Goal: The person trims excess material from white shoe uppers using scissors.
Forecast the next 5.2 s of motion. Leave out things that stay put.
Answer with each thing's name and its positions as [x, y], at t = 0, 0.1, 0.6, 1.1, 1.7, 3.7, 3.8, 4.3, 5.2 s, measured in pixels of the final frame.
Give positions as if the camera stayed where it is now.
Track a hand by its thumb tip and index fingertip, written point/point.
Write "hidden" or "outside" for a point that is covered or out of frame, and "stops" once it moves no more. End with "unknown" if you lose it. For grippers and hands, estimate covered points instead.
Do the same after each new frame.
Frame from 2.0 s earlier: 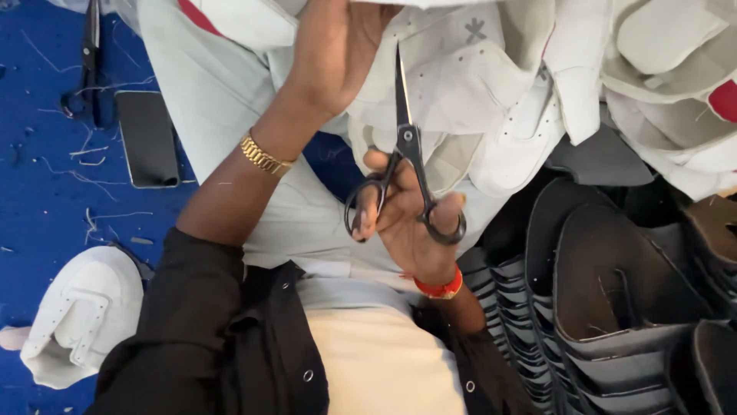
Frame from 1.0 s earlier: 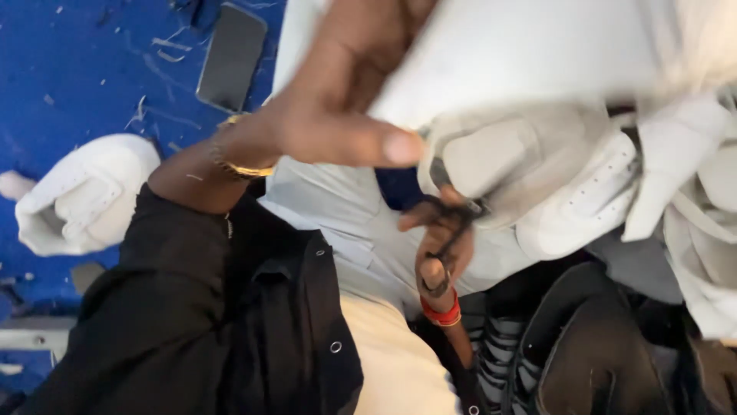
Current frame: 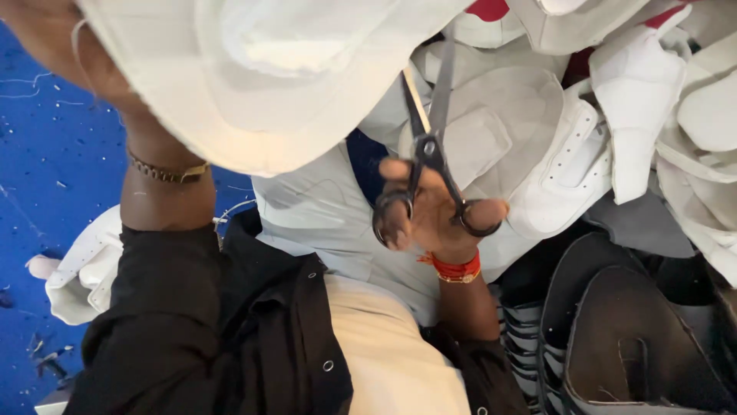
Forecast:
black-handled scissors: [430, 150] [424, 134] [389, 165] [321, 161] [333, 50] hidden hidden [546, 47] [356, 167]
white shoe upper with red heel: [274, 62] [262, 65] [192, 69] [243, 46] [148, 55] outside outside outside [329, 87]
right hand: [509, 210]/[381, 169] [493, 205]/[382, 155] [433, 230]/[370, 157] [412, 206]/[290, 171] [349, 127]/[311, 84] outside outside [531, 87]/[522, 61] [346, 228]/[344, 181]

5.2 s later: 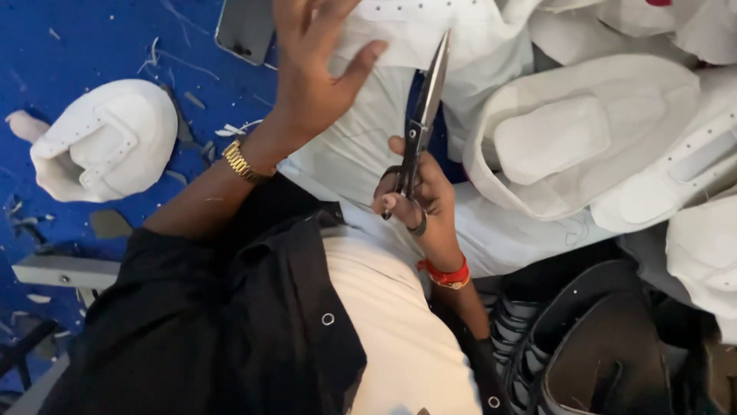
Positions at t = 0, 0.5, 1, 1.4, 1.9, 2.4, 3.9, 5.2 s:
black-handled scissors: [417, 133] [401, 118] [406, 117] [397, 108] [411, 106] [442, 105] [444, 96] [431, 165]
white shoe upper with red heel: [426, 23] [444, 23] [446, 11] [451, 15] [439, 4] [426, 28] [427, 23] [426, 69]
left hand: [372, 36]/outside [360, 10]/[360, 11] outside outside outside [367, 14]/outside outside [381, 87]/[383, 57]
right hand: [386, 200]/[395, 143] [450, 181]/[378, 130] [423, 180]/[377, 130] [435, 164]/[372, 117] [414, 178]/[386, 117] [405, 158]/[419, 114] [406, 152]/[423, 112] [425, 237]/[409, 169]

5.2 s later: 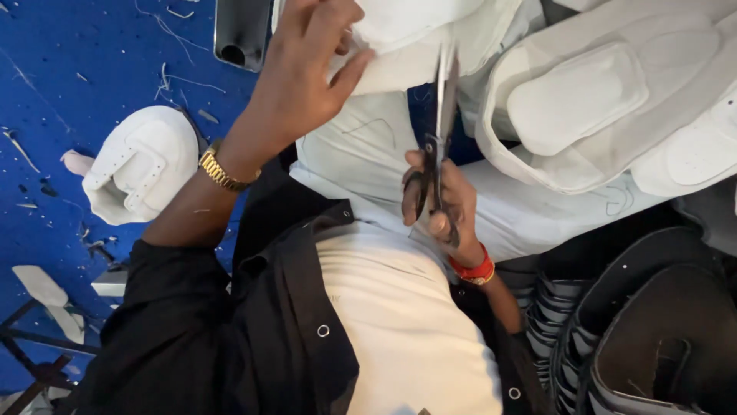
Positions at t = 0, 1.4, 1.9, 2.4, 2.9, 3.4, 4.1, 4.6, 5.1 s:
black-handled scissors: [435, 144] [392, 126] [392, 117] [404, 110] [388, 103] [480, 137] [481, 77] [489, 73] [477, 82]
white shoe upper with red heel: [415, 35] [423, 46] [424, 45] [423, 41] [419, 41] [433, 35] [391, 25] [391, 25] [403, 27]
left hand: [368, 64]/[363, 29] [343, 18]/[349, 26] [347, 19]/[354, 26] [351, 34]/[338, 13] [355, 19]/[343, 24] [360, 29]/[366, 28] [384, 135]/[376, 105] [387, 182]/[411, 149] [396, 39]/outside
right hand: [431, 225]/[414, 150] [407, 183]/[373, 141] [409, 173]/[373, 135] [426, 169]/[385, 126] [405, 161]/[370, 120] [434, 166]/[461, 117] [447, 125]/[462, 81] [449, 128]/[464, 83] [441, 129]/[459, 86]

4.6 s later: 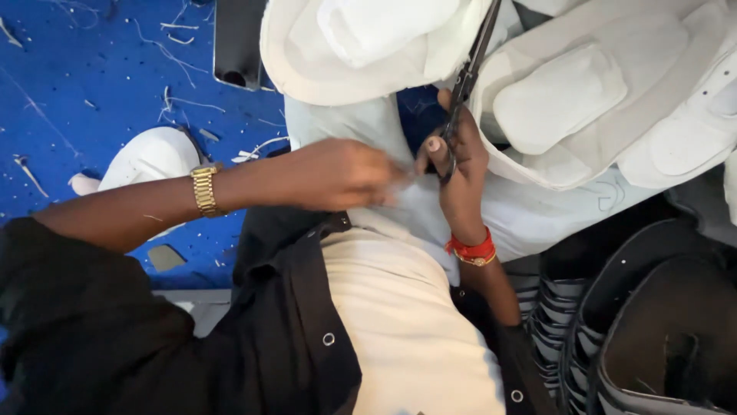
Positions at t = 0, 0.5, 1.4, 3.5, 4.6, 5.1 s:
black-handled scissors: [465, 83] [456, 92] [405, 148] [496, 130] [500, 123] [427, 143]
white shoe upper with red heel: [374, 40] [379, 45] [364, 57] [125, 279] stops
white shoe upper with eyelets: [150, 159] [150, 159] [150, 159] [191, 190] [384, 40] [395, 28]
left hand: [376, 193]/[398, 160] [374, 56]/[358, 7] [350, 108]/[312, 25] [189, 159]/[182, 153] outside/[344, 10] [368, 80]/[345, 35]
right hand: [431, 137]/[444, 94] [424, 139]/[439, 97] [383, 193]/[415, 136] [449, 169]/[475, 140] [470, 164]/[486, 138] [439, 212]/[411, 168]

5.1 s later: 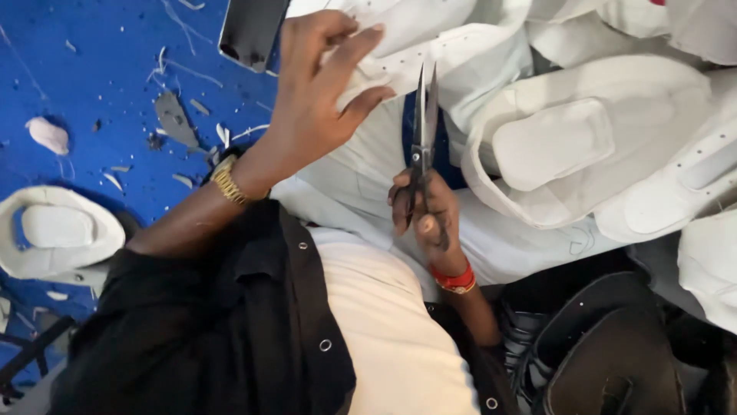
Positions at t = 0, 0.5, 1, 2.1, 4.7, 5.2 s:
black-handled scissors: [421, 156] [406, 160] [402, 152] [456, 192] [474, 162] [479, 124]
white shoe upper with eyelets: [426, 40] [425, 46] [420, 50] [490, 68] [31, 205] [31, 205]
left hand: [384, 82]/[376, 33] [373, 57]/[367, 61] [320, 22]/[323, 34] [402, 121]/[420, 112] outside outside
right hand: [422, 223]/[399, 176] [433, 211]/[394, 189] [417, 214]/[384, 182] [450, 184]/[463, 151] [422, 189]/[462, 158] [435, 185]/[464, 119]

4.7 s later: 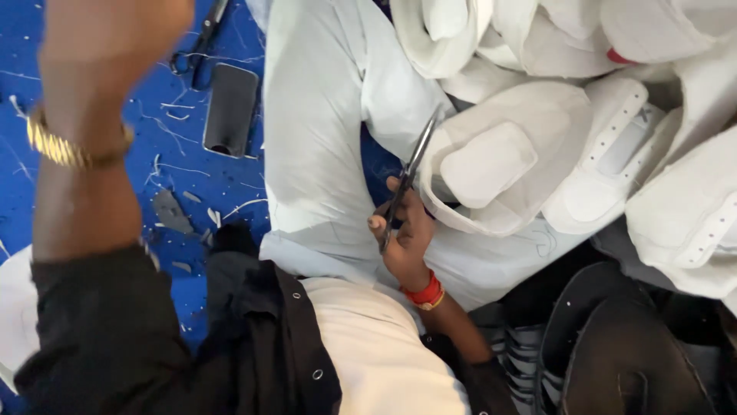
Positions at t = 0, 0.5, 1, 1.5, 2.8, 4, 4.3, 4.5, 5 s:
black-handled scissors: [407, 182] [385, 146] [368, 105] [354, 105] [456, 76] [373, 180] [364, 182] [352, 177] [347, 172]
white shoe upper: hidden [254, 42] [242, 57] [245, 53] [208, 58] [350, 97] [355, 102] [354, 102] [347, 106]
left hand: [150, 13]/[155, 8] [159, 44]/outside [156, 40]/[180, 12] [171, 45]/[201, 22] [85, 64]/[149, 17] [338, 113]/[331, 102] [325, 106]/[323, 106] [326, 104]/[320, 106] [288, 106]/[285, 95]
right hand: [372, 215]/[396, 182] [366, 198]/[379, 148] [349, 159]/[373, 115] [333, 170]/[367, 110] [464, 104]/[446, 90] [393, 229]/[360, 202] [389, 227]/[354, 207] [383, 215]/[344, 203] [381, 212]/[337, 201]

